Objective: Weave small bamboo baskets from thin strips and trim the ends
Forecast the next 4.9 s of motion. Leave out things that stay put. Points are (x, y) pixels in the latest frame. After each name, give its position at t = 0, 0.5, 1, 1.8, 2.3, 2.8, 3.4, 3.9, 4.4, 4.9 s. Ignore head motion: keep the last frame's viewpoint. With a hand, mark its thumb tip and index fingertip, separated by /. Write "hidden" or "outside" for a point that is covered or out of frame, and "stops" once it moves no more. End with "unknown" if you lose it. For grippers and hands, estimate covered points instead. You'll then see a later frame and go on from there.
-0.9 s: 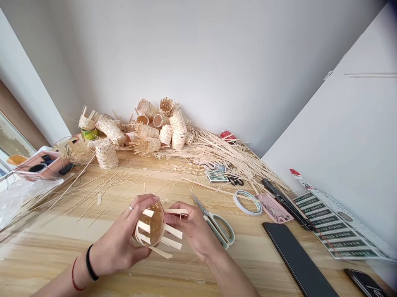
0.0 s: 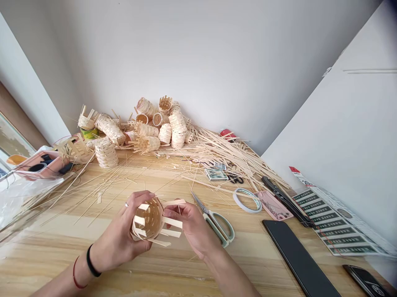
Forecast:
half-woven bamboo basket: (151, 219) (150, 216) (150, 221) (138, 208) (135, 217) (145, 204) (145, 208) (143, 207) (143, 209) (145, 211)
left hand: (144, 234)/(153, 197) (153, 232)/(153, 194) (149, 236)/(155, 197) (135, 203)/(143, 183) (119, 198)/(151, 194) (133, 193)/(146, 185) (143, 202)/(146, 185) (151, 217)/(147, 188) (154, 215)/(147, 191) (152, 210)/(148, 194)
right hand: (162, 209)/(162, 214) (165, 206)/(162, 211) (162, 211)/(162, 213) (173, 202)/(169, 195) (160, 218)/(150, 213) (162, 211)/(163, 215) (164, 212)/(164, 211) (155, 222)/(160, 209) (163, 218)/(159, 213) (168, 214)/(160, 218)

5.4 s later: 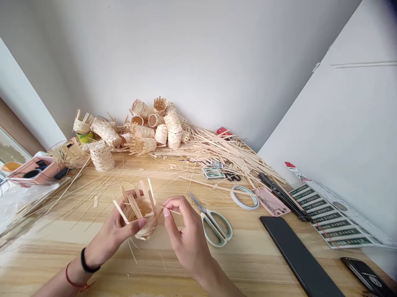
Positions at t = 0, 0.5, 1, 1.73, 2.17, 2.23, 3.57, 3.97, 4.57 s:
half-woven bamboo basket: (141, 214) (140, 217) (142, 218) (144, 220) (142, 219) (141, 215) hidden hidden (138, 206)
flat bamboo strip: hidden hidden hidden hidden hidden hidden (211, 136) (208, 132) (238, 85)
left hand: (145, 216)/(142, 194) (149, 228)/(142, 196) (149, 234)/(144, 196) (148, 238)/(147, 197) (147, 227)/(148, 195) (145, 221)/(146, 192) unknown
right hand: (168, 210)/(164, 212) (162, 209)/(162, 213) (164, 209)/(158, 211) (164, 208)/(160, 213) (162, 209)/(157, 209) (163, 209)/(158, 206) (213, 144)/(216, 141) (214, 138)/(217, 135) (222, 101)/(225, 100)

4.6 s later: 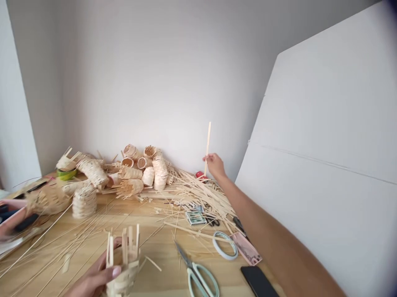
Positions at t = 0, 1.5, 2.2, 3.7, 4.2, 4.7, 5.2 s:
half-woven bamboo basket: (123, 266) (123, 267) (125, 268) (129, 284) (126, 284) outside outside
flat bamboo strip: (208, 148) (134, 251) (134, 252) (130, 273) (131, 276) (129, 292) outside
left hand: (123, 260)/(131, 247) (128, 275)/(121, 240) (134, 282)/(124, 240) (135, 279)/(136, 250) (129, 269)/(132, 244) (129, 275)/(132, 257) outside/(140, 276)
right hand: (199, 157)/(200, 156) (165, 269)/(157, 272) (167, 272)/(158, 274) (168, 275)/(152, 273) (168, 273)/(154, 272) (161, 278)/(156, 282) (168, 268)/(165, 278)

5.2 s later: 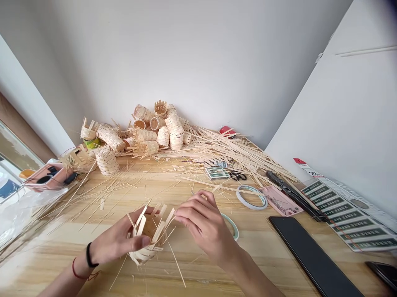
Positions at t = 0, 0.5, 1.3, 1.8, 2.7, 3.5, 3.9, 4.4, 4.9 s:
half-woven bamboo basket: (148, 239) (143, 231) (151, 206) (156, 205) (154, 206) (153, 210) (156, 228) (154, 236) (153, 230)
flat bamboo strip: (153, 241) (144, 229) (159, 202) (160, 203) (161, 207) (165, 200) (165, 204) (163, 207) (166, 199)
left hand: (151, 238)/(157, 215) (136, 215)/(147, 201) (146, 207)/(149, 198) (152, 229)/(146, 187) (142, 218)/(157, 201) (148, 224)/(152, 196) (144, 246)/(153, 202) (132, 251)/(153, 205) (132, 241)/(154, 200)
right hand: (179, 211)/(176, 219) (176, 216)/(168, 221) (181, 206)/(175, 209) (180, 207)/(175, 212) (178, 209)/(172, 214) (185, 200)/(181, 202) (187, 202)/(178, 203) (183, 203)/(180, 206) (186, 199)/(185, 194)

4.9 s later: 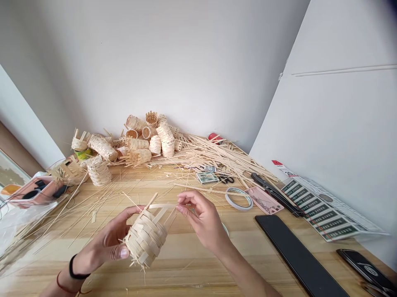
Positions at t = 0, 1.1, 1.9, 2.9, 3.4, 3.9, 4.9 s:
half-woven bamboo basket: (146, 238) (150, 227) (150, 226) (149, 229) (148, 224) (149, 209) (138, 213)
flat bamboo strip: (158, 206) (160, 203) (155, 205) (149, 218) (153, 211) (156, 203) (145, 229)
left hand: (125, 250)/(147, 208) (137, 241)/(146, 205) (140, 245)/(142, 203) (140, 245)/(147, 213) (140, 238)/(144, 206) (137, 220)/(142, 201) (140, 216)/(132, 199)
right hand: (177, 205)/(176, 200) (180, 203)/(178, 203) (173, 207)/(173, 210) (169, 214)/(168, 215) (169, 213)/(168, 216) (165, 215)/(164, 218) (167, 225)/(150, 229)

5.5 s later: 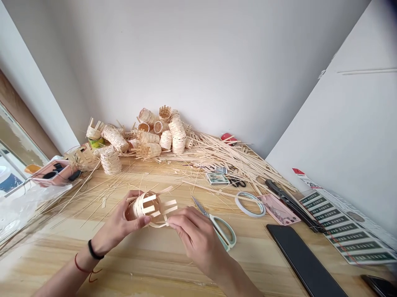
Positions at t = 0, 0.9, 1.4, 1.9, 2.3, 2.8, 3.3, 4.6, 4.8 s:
half-woven bamboo basket: (148, 207) (148, 207) (149, 213) (148, 224) (146, 229) (145, 231) (145, 230) (147, 214) (148, 217)
flat bamboo strip: (155, 224) (155, 225) (156, 228) (154, 227) (151, 231) (150, 233) (151, 231) hidden hidden
left hand: (151, 214)/(150, 197) (149, 215)/(146, 196) (144, 214)/(141, 192) (148, 207)/(147, 197) (151, 212)/(150, 201) (152, 213)/(152, 207) (151, 212)/(150, 203) (154, 231)/(129, 198) (152, 235)/(127, 200)
right hand: (179, 220)/(168, 228) (176, 221)/(168, 223) (180, 218)/(168, 223) (182, 216)/(166, 220) (176, 219)/(165, 224) (174, 223)/(166, 228) (175, 218)/(169, 230) (175, 217)/(173, 230) (166, 219)/(163, 223)

